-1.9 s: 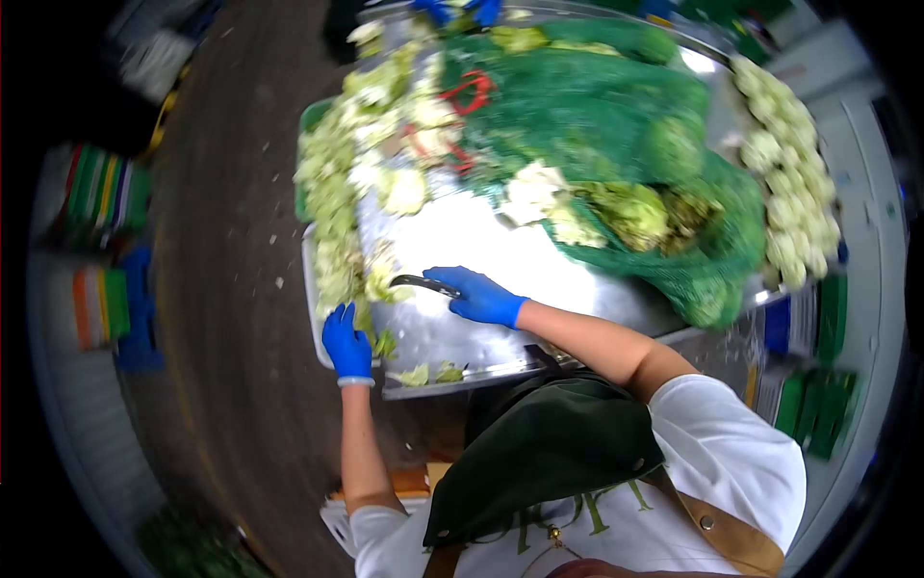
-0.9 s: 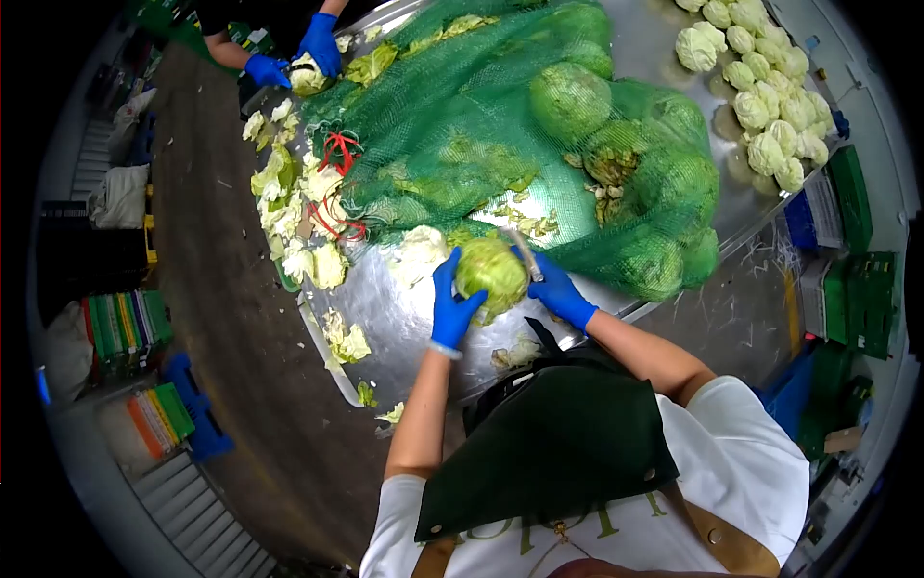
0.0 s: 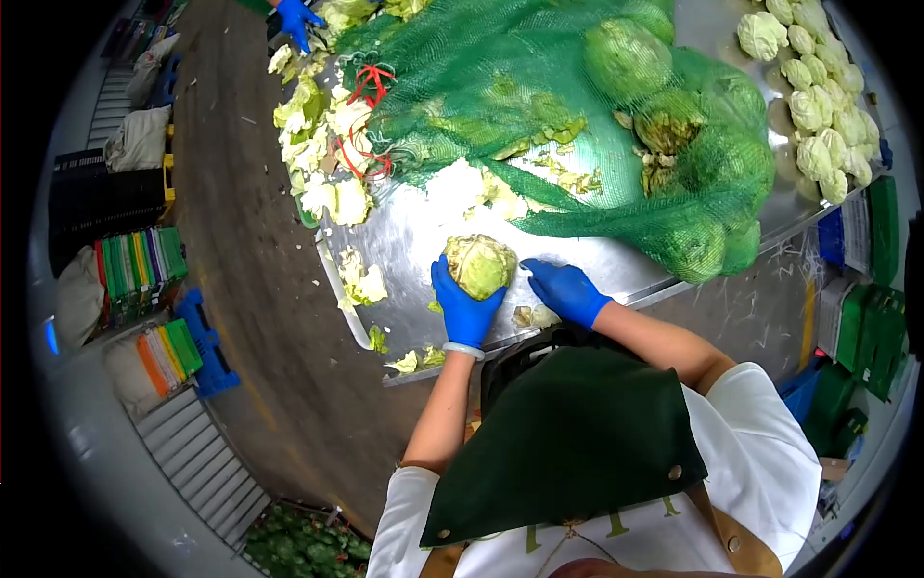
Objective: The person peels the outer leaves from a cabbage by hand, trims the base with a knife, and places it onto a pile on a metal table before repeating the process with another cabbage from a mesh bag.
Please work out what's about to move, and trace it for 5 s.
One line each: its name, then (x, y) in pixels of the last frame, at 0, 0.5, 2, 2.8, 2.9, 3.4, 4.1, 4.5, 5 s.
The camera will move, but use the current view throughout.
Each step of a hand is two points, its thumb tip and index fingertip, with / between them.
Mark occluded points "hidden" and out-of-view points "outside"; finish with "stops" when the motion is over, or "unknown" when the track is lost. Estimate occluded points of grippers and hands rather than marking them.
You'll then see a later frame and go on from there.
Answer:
curved knife: (525, 270) hidden (475, 284) (472, 275) (477, 300) (491, 222) (477, 283) (467, 300) hidden
green cabbage: (478, 267) (476, 255) (474, 312) (474, 321) (473, 320) (476, 342) (463, 331) (455, 340) (472, 331)
pile of loose cabbage leaves: hidden hidden (448, 273) (448, 273) (448, 273) (466, 258) (471, 246) stops
left hand: (504, 286)/(445, 257) (503, 274)/(448, 242) (480, 315)/(448, 284) (489, 331)/(446, 296) (492, 322)/(447, 299) (495, 356)/(452, 330) (472, 333)/(441, 322) (465, 341)/(427, 328) (501, 331)/(454, 315)
right hand: (533, 282)/(524, 265) (517, 259)/(513, 253) (490, 295)/(471, 278) (487, 287)/(486, 274) (491, 307)/(484, 290) (497, 243)/(501, 231) (482, 293)/(471, 274) (475, 310)/(466, 295) (488, 268)/(485, 250)

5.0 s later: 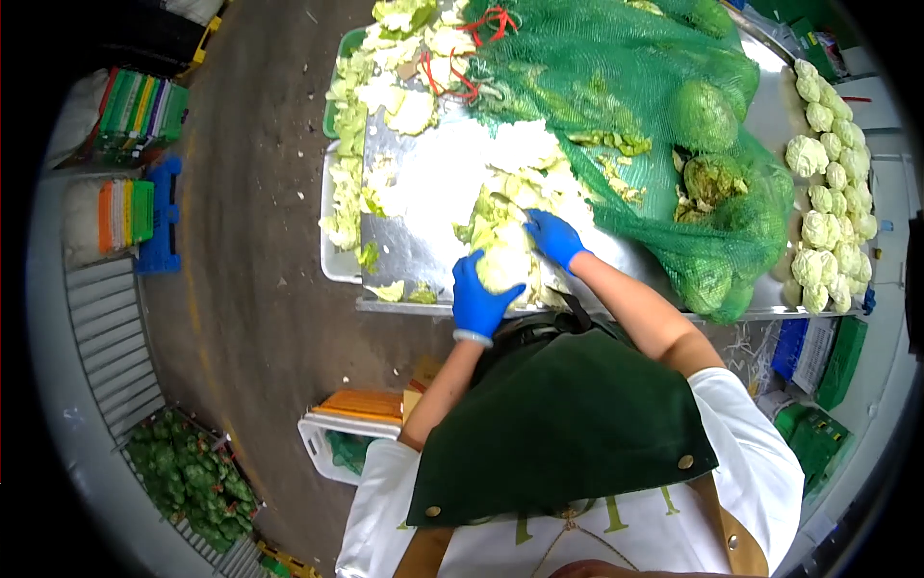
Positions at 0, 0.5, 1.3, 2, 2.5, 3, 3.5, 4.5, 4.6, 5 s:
curved knife: hidden hidden (505, 250) (501, 244) (498, 239) (481, 237) (497, 208) (491, 239) (490, 243) (509, 193)
green cabbage: (505, 269) (482, 277) (487, 251) (493, 268) (473, 257) (473, 250) (467, 261) (478, 247) (477, 247) (497, 258)
left hand: (519, 286)/(480, 253) (485, 287)/(438, 258) (512, 267)/(454, 238) (504, 296)/(463, 246) (494, 274)/(445, 242) (498, 256)/(445, 237) (473, 286)/(438, 244) (499, 260)/(452, 227) (501, 258)/(450, 232) (514, 272)/(465, 241)
right hand: (523, 226)/(523, 211) (521, 226)/(517, 208) (531, 265)/(516, 238) (518, 217)/(525, 197) (505, 253)/(497, 233) (515, 246)/(488, 221) (494, 221)/(507, 211) (513, 251)/(499, 228) (515, 260)/(498, 234) (516, 204)/(515, 190)

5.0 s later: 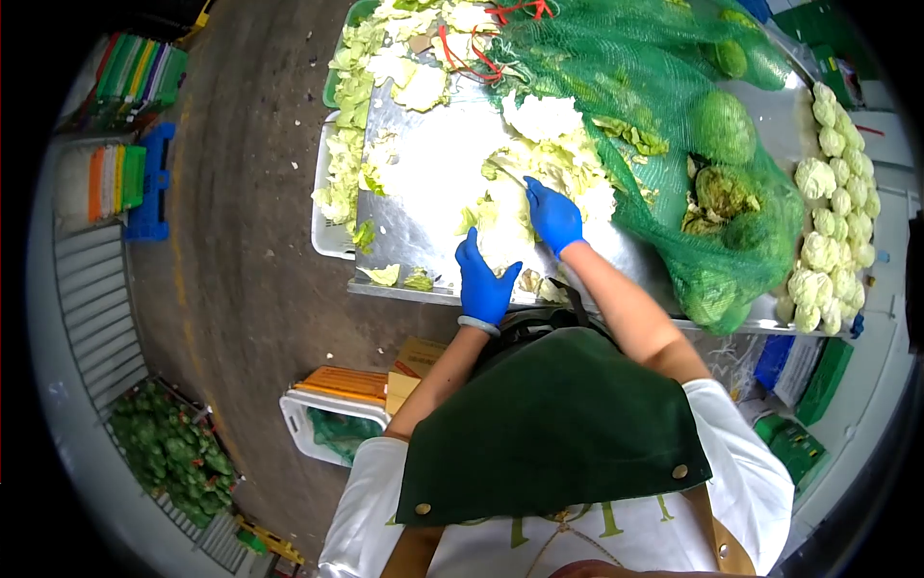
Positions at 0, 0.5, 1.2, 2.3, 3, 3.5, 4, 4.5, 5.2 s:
curved knife: (520, 182) (509, 218) (478, 254) (545, 201) (573, 223) (622, 233) (763, 250) (804, 312) (791, 261)
green cabbage: (502, 250) (470, 258) (479, 258) (487, 242) (532, 258) (573, 266) (697, 229) (816, 289) (804, 288)
cabbage with browned leaves: (726, 192) (726, 192) (726, 192) (726, 192) (726, 192) (726, 192) hidden hidden (772, 204)
left hand: (519, 266)/(470, 229) (477, 285)/(450, 234) (483, 243)/(498, 231) (454, 238)/(489, 225) (474, 260)/(477, 243) (570, 278)/(578, 263) (736, 234)/(723, 221) (762, 228)/(754, 220) (786, 236)/(786, 224)
right hand: (526, 195)/(527, 180) (513, 231)/(513, 216) (490, 263)/(482, 231) (521, 204)/(532, 188) (566, 260)/(537, 241) (614, 267)/(584, 254) (745, 294)/(753, 227) (826, 315)/(823, 293) (779, 277)/(782, 258)

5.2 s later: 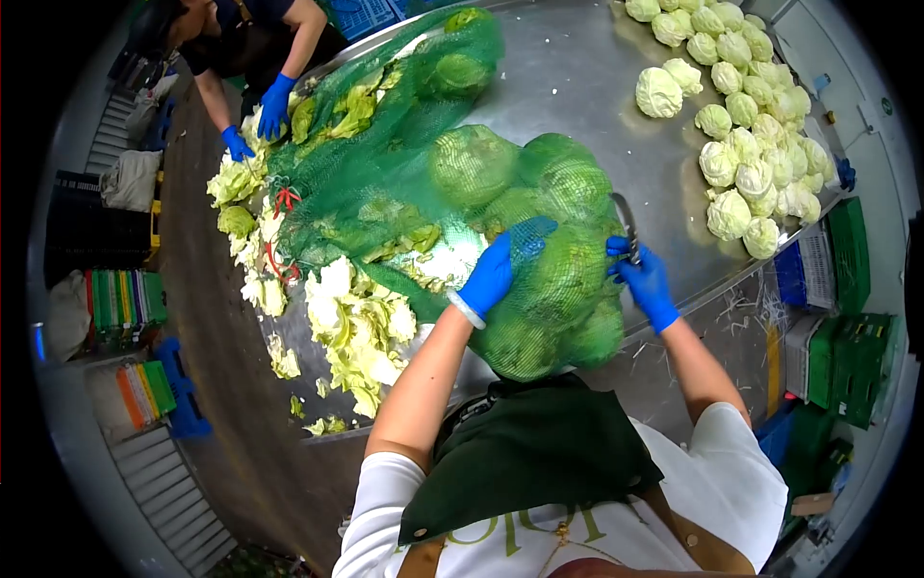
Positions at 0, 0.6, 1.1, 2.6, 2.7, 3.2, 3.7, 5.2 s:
curved knife: (631, 236) (503, 248) (510, 259) (361, 303) (392, 310) (398, 305) (329, 324) (367, 372)
cabbage with browned leaves: (517, 220) (376, 280) (386, 274) (357, 305) (366, 322) (352, 350) (334, 385) (338, 380)
green mesh bag of cabbages: (520, 249) (479, 258) (480, 257) (466, 257) stops
left hand: (539, 248)/(549, 225) (397, 314)/(414, 307) (410, 349)/(397, 321) (333, 304)/(323, 281) (360, 309)/(347, 277) (330, 347)/(324, 325) (317, 400)/(291, 381) (350, 390)/(311, 367)
right hand: (622, 267)/(615, 243) (505, 281)/(499, 243) (492, 290)/(487, 261) (382, 317)/(358, 299) (402, 328)/(385, 300) (394, 336)/(388, 309) (332, 346)/(330, 327) (371, 381)/(370, 379)

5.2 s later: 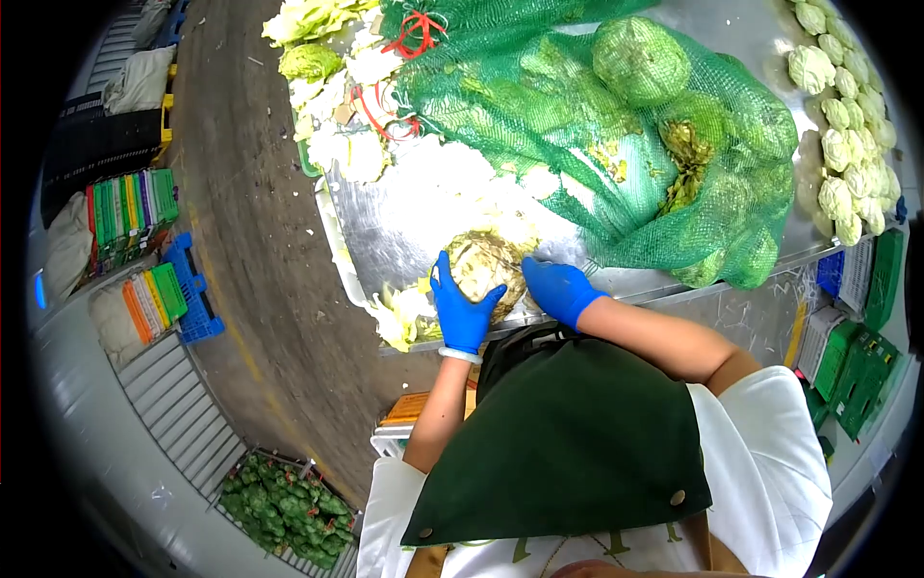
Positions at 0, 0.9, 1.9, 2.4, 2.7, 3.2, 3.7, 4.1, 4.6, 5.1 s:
curved knife: (525, 264) (508, 258) (466, 247) (460, 228) (459, 229) (458, 230) (456, 231) (456, 272) (438, 273) (456, 220)
cabbage with browned leaves: (482, 273) (459, 289) (463, 275) (471, 284) (469, 301) (466, 282) (474, 318) (449, 300) (439, 293) (448, 311)
left hand: (500, 287)/(441, 254) (446, 320)/(403, 281) (457, 278)/(423, 247) (472, 296)/(425, 267) (480, 327)/(428, 295) (480, 295)/(433, 280) (481, 349)/(466, 305) (460, 311)/(411, 289) (448, 290)/(407, 287) (474, 344)/(466, 303)
right hand: (532, 276)/(529, 273) (513, 272)/(510, 263) (482, 263)/(465, 241) (469, 238)/(462, 215) (477, 215)/(470, 192) (485, 234)/(481, 210) (465, 241)/(454, 224) (464, 283)/(456, 260) (454, 280)/(438, 258) (456, 231)/(459, 214)

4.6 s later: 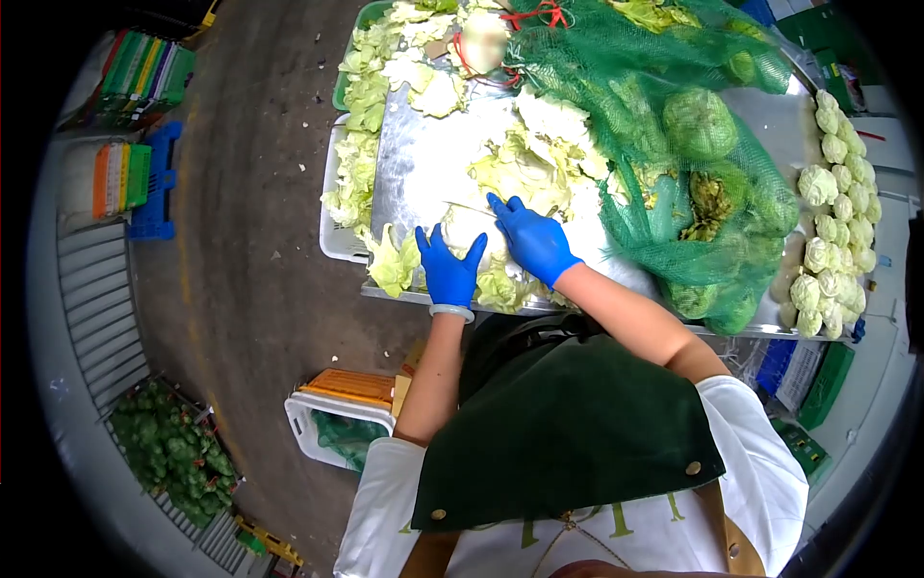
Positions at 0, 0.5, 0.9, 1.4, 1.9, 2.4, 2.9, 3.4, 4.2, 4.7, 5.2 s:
curved knife: (488, 214) (512, 180) (500, 209) (508, 196) (511, 229) (486, 215) (521, 191) (487, 206) (497, 203) (529, 178) (561, 155)
cabbage with browned leaves: (471, 238) (481, 256) (478, 241) (458, 248) (486, 249) (472, 228) (466, 257) (476, 248) (442, 271) (429, 231) (461, 237)
left hand: (482, 239)/(438, 223) (491, 300)/(506, 252) (501, 272)/(457, 215) (477, 271)/(427, 228) (503, 277)/(473, 217) (503, 238)/(440, 213) (479, 285)/(429, 234) (490, 263)/(448, 227) (460, 285)/(413, 246) (419, 238)/(399, 219) (416, 229)/(461, 217)
right hand: (503, 226)/(494, 200) (509, 188)/(516, 176) (518, 232)/(513, 210) (512, 205)/(512, 190) (519, 243)/(511, 227) (518, 231)/(497, 203) (528, 210)/(532, 196) (498, 221)/(486, 198) (481, 224)/(495, 189) (492, 237)/(501, 181) (555, 186)/(563, 176)

